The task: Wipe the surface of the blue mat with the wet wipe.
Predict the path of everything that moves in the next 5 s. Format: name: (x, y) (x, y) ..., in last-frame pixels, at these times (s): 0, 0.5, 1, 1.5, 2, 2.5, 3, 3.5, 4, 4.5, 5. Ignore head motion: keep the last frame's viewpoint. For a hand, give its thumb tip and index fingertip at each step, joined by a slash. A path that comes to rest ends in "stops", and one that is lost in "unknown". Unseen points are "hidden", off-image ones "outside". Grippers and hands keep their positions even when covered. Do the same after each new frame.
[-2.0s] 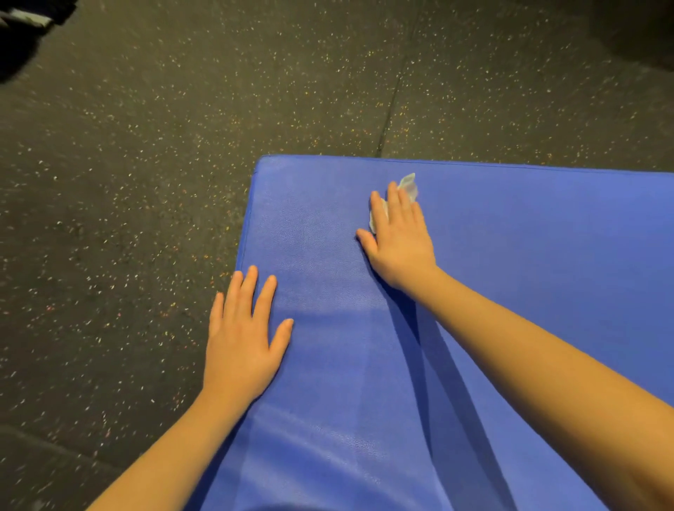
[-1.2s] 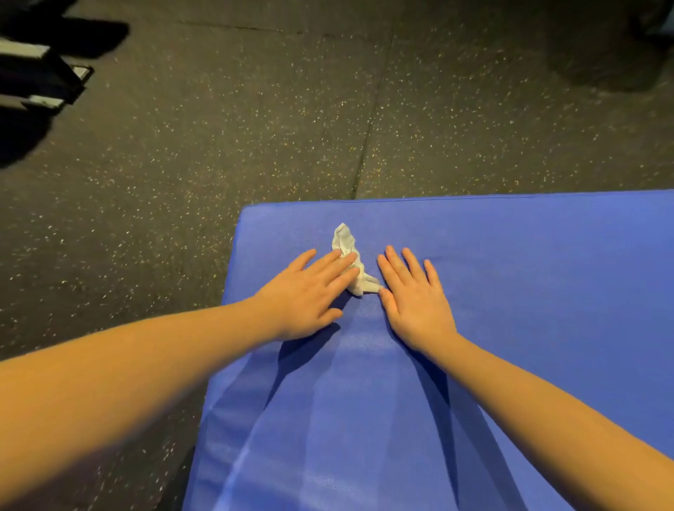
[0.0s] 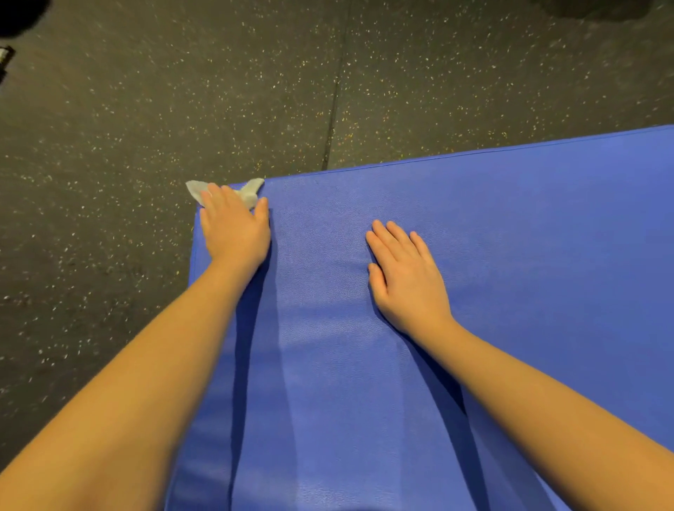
white wet wipe: (226, 193) (277, 251) (225, 251) (280, 301) (337, 351) (315, 336) (242, 330) (240, 381) (298, 436) (342, 486) (253, 494)
left hand: (256, 201)/(231, 205) (307, 298)/(275, 253) (263, 274)/(230, 269) (310, 337)/(285, 303) (361, 408)/(346, 342) (349, 378)/(322, 328) (294, 357)/(248, 323) (292, 418)/(246, 368) (329, 488)/(299, 422) outside/(337, 479) outside/(258, 473)
right hand: (374, 262)/(372, 237) (373, 263)/(372, 236) (374, 263)/(372, 239) (373, 265)/(372, 241) (375, 293)/(374, 260) (385, 326)/(384, 284) (378, 341)/(385, 296) (376, 344)/(384, 294) (386, 356)/(393, 309) (411, 433)/(406, 377) outside/(396, 473)

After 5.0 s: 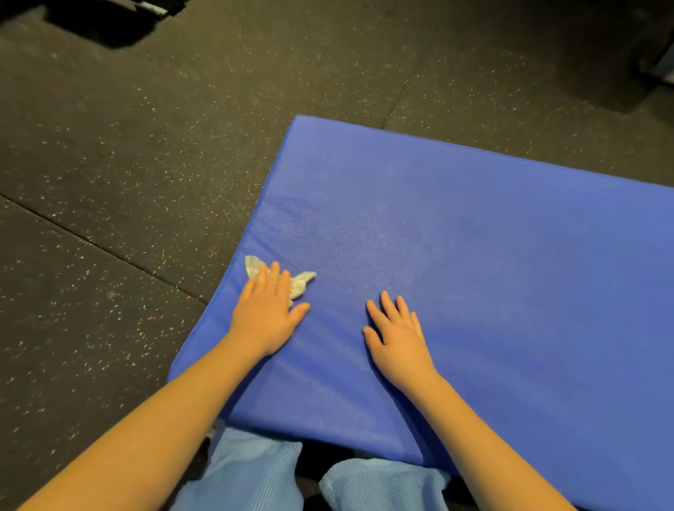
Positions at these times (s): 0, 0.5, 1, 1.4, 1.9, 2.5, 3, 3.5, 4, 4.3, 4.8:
white wet wipe: (280, 279) (305, 291) (325, 312) (322, 331) (329, 336) (334, 396) (301, 355) (270, 319) (240, 337) (266, 345) (248, 342)
left hand: (305, 303)/(283, 276) (330, 317)/(311, 280) (342, 338)/(334, 298) (299, 313)/(302, 280) (280, 351)/(276, 309) (277, 347)/(273, 312) (254, 351)/(254, 316) (231, 355)/(211, 320) (210, 367)/(199, 330) (253, 351)/(265, 308) (238, 362)/(237, 347)
right hand: (366, 322)/(369, 295) (366, 326)/(371, 297) (378, 326)/(377, 302) (333, 340)/(323, 328) (326, 359)/(326, 362) (337, 414)/(330, 404) (301, 370)/(294, 359) (264, 341)/(269, 323) (237, 357)/(231, 319) (292, 313)/(282, 288) (301, 324)/(303, 297)

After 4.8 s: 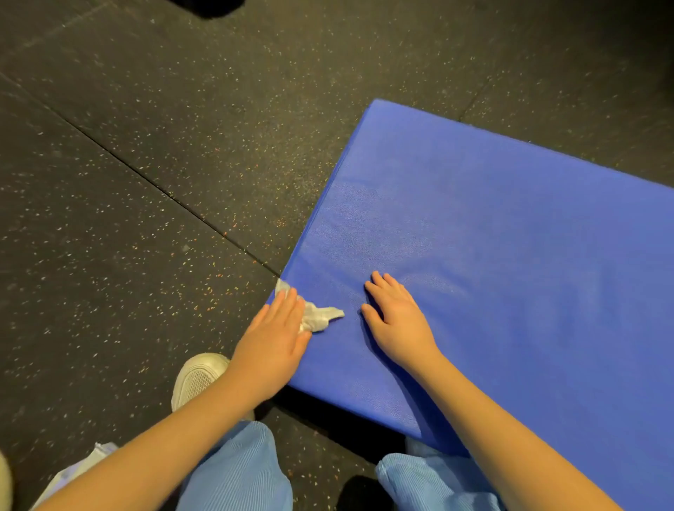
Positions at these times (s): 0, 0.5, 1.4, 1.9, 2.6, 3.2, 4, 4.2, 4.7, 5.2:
white wet wipe: (310, 312) (270, 316) (291, 286) (302, 275) (314, 267) (320, 229) (349, 170) (353, 185) (358, 161) (362, 135)
left hand: (301, 329)/(296, 316) (266, 330)/(270, 331) (289, 298)/(290, 288) (312, 291)/(303, 273) (329, 281)/(317, 257) (327, 241)/(314, 223) (347, 170)/(355, 173) (358, 190)/(344, 178) (362, 160)/(354, 158) (361, 134)/(376, 132)
right hand: (364, 303)/(366, 278) (362, 304)/(367, 277) (363, 304)/(368, 278) (366, 305)/(366, 284) (371, 272)/(380, 242) (370, 239)/(381, 213) (391, 186)/(402, 168) (392, 161)/(408, 139) (392, 163)/(408, 144) (394, 157)/(406, 147)

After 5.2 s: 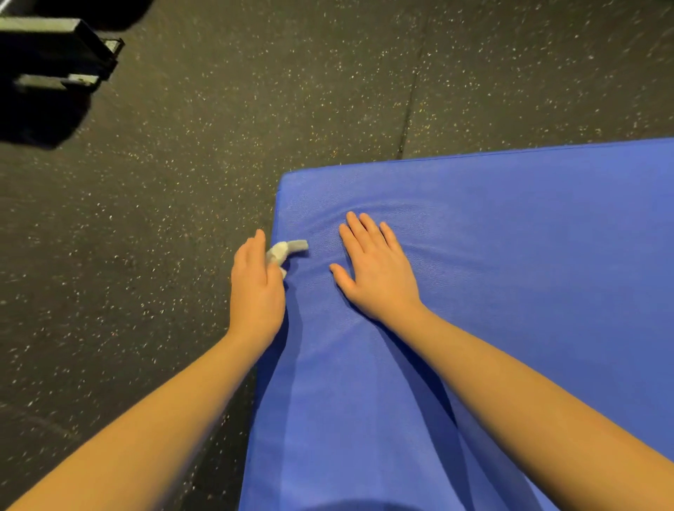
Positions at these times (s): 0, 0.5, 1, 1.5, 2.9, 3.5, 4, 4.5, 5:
white wet wipe: (278, 254) (275, 227) (292, 194) (296, 204) (274, 331) (271, 349) (265, 449) outside outside
left hand: (276, 254)/(295, 239) (277, 245)/(278, 243) (286, 214)/(303, 188) (279, 219)/(288, 220) (276, 343)/(279, 348) (272, 357)/(284, 335) (263, 457)/(279, 419) outside outside
right hand: (333, 262)/(346, 226) (333, 262)/(347, 227) (335, 263)/(348, 229) (336, 262)/(348, 229) (335, 265)/(346, 227) (334, 373)/(339, 327) (328, 480)/(323, 416) outside/(330, 499) outside

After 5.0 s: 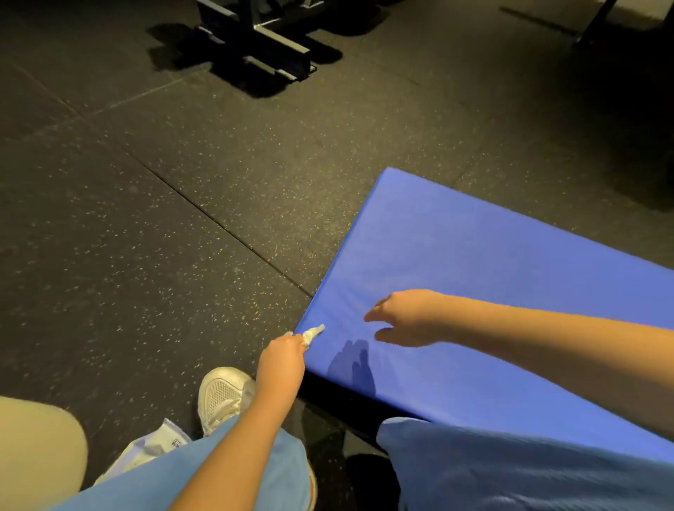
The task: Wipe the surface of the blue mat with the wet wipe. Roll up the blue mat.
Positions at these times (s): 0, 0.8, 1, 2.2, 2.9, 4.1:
white wet wipe: (307, 336) (306, 359) (310, 361) (320, 357) (351, 333) (458, 292)
blue exercise mat: (495, 300) (495, 300) (495, 300) (495, 300) (499, 326) (619, 346)
left hand: (298, 341)/(314, 313) (305, 362)/(298, 379) (310, 365)/(302, 373) (283, 363)/(282, 346) (308, 345)/(316, 294) (426, 240)/(414, 212)
right hand: (373, 330)/(362, 312) (369, 427)/(354, 382) (351, 379)/(349, 357) (321, 381)/(334, 378) (351, 335)/(350, 336) (472, 284)/(473, 294)

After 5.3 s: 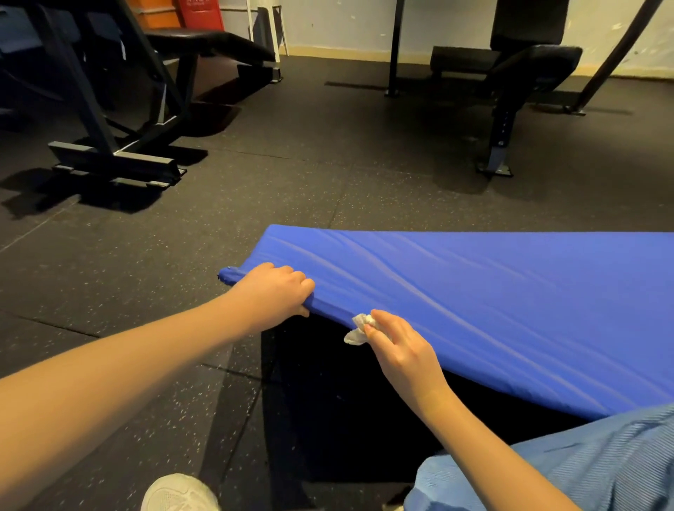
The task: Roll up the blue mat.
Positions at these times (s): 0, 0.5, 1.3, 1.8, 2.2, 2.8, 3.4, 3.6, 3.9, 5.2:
white wet wipe: (360, 329) (367, 318) (402, 295) (350, 299) (341, 281) (374, 297) (377, 306) (381, 314) (375, 314) (420, 314)
blue exercise mat: (495, 300) (504, 293) (517, 279) (495, 291) (481, 287) (494, 289) (496, 295) (497, 296) (498, 296) (498, 290)
left hand: (309, 305)/(303, 286) (315, 306)/(343, 286) (346, 298)/(348, 281) (287, 274)/(283, 261) (306, 281)/(302, 275) (326, 260)/(324, 250) (334, 266)/(331, 256) (334, 269)/(331, 259) (362, 298)/(371, 282) (330, 260)/(329, 252)
right hand: (372, 330)/(363, 313) (376, 322)/(364, 304) (416, 301)/(399, 281) (380, 324)/(349, 287) (365, 303)/(346, 265) (386, 296)/(388, 299) (397, 296)/(396, 302) (403, 308)/(398, 301) (402, 306)/(394, 307) (443, 309)/(429, 306)

